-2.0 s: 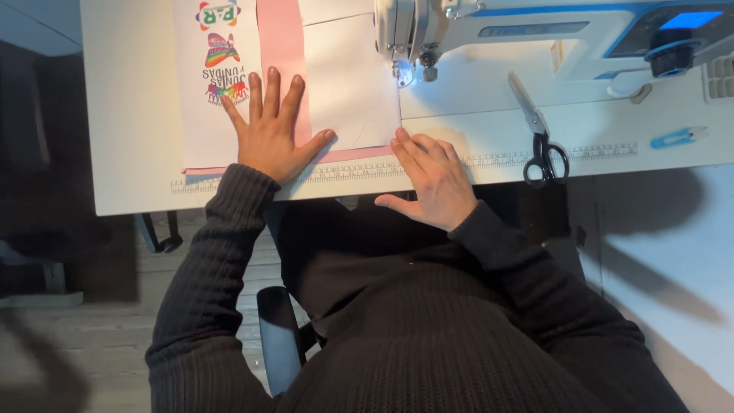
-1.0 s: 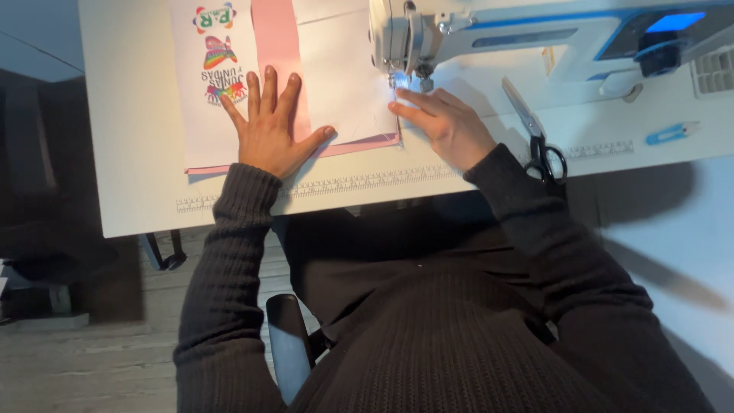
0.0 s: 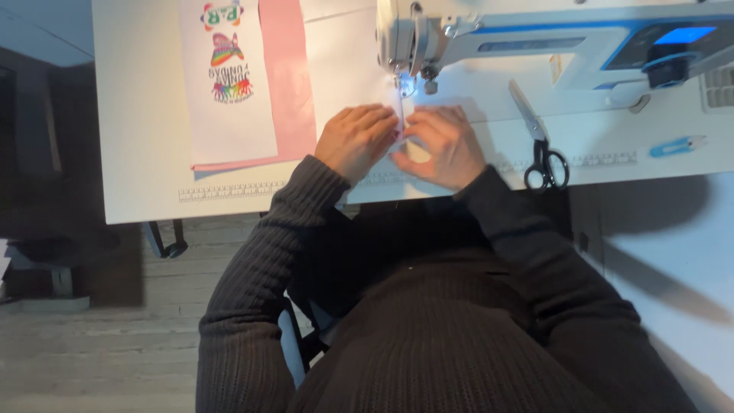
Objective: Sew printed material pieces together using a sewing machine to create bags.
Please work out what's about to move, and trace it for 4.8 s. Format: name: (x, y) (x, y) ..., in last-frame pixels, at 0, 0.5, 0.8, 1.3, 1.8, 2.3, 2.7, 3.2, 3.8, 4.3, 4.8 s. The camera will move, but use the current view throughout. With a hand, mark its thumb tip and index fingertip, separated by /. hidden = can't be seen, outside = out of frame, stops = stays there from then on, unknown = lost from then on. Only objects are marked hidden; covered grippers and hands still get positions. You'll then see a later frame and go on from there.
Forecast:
left hand: (392, 135)/(393, 116) (390, 132)/(393, 120) (388, 134)/(394, 127) (399, 147)/(399, 126) (396, 134)/(395, 121) (379, 139)/(378, 122) (330, 153)/(344, 132) (324, 156)/(341, 134) (331, 153)/(308, 117) (330, 153)/(306, 114) (328, 132)/(304, 94)
right hand: (401, 148)/(409, 137) (400, 130)/(411, 136) (404, 133)/(411, 138) (406, 129)/(408, 133) (409, 127)/(408, 115) (410, 128)/(407, 120) (412, 132)/(406, 121) (408, 138)/(406, 127) (408, 170)/(410, 148) (398, 176)/(414, 145) (394, 162)/(410, 120)

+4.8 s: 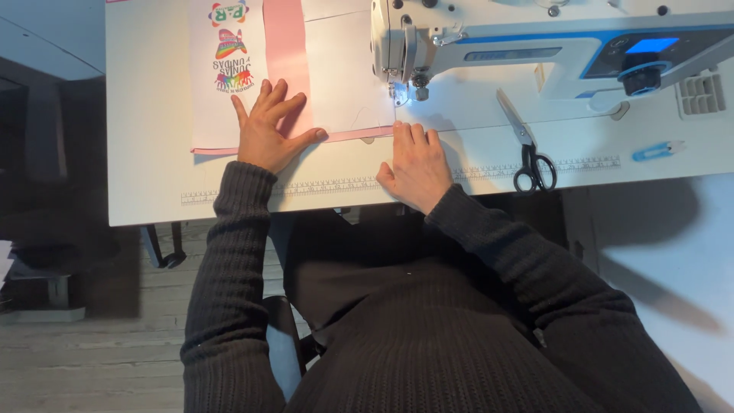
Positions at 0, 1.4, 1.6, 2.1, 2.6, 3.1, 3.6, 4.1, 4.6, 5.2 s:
white and pink printed fabric bag: (294, 41) (297, 22) (294, 26) (297, 22) (265, 39) (232, 104) (226, 139) (224, 166) (224, 171) (213, 163)
black-handled scissors: (528, 143) (528, 143) (528, 143) (528, 143) (528, 143) (528, 143) (531, 145) (418, 170) (372, 139) (438, 171)
left hand: (325, 134)/(302, 99) (329, 96)/(306, 59) (329, 96)/(305, 59) (328, 94)/(304, 57) (324, 107)/(292, 80) (345, 152)/(290, 129) (345, 171)/(286, 149) (338, 181)/(286, 166) (338, 185)/(287, 170) (335, 183)/(274, 162)
right hand: (387, 164)/(403, 124) (545, 129)/(592, 89) (558, 131)/(595, 94) (571, 128)/(604, 101) (571, 142)/(589, 138) (547, 177)/(558, 167) (531, 182)/(550, 172) (439, 170)/(423, 208) (386, 121)/(379, 161) (445, 193)/(461, 194)

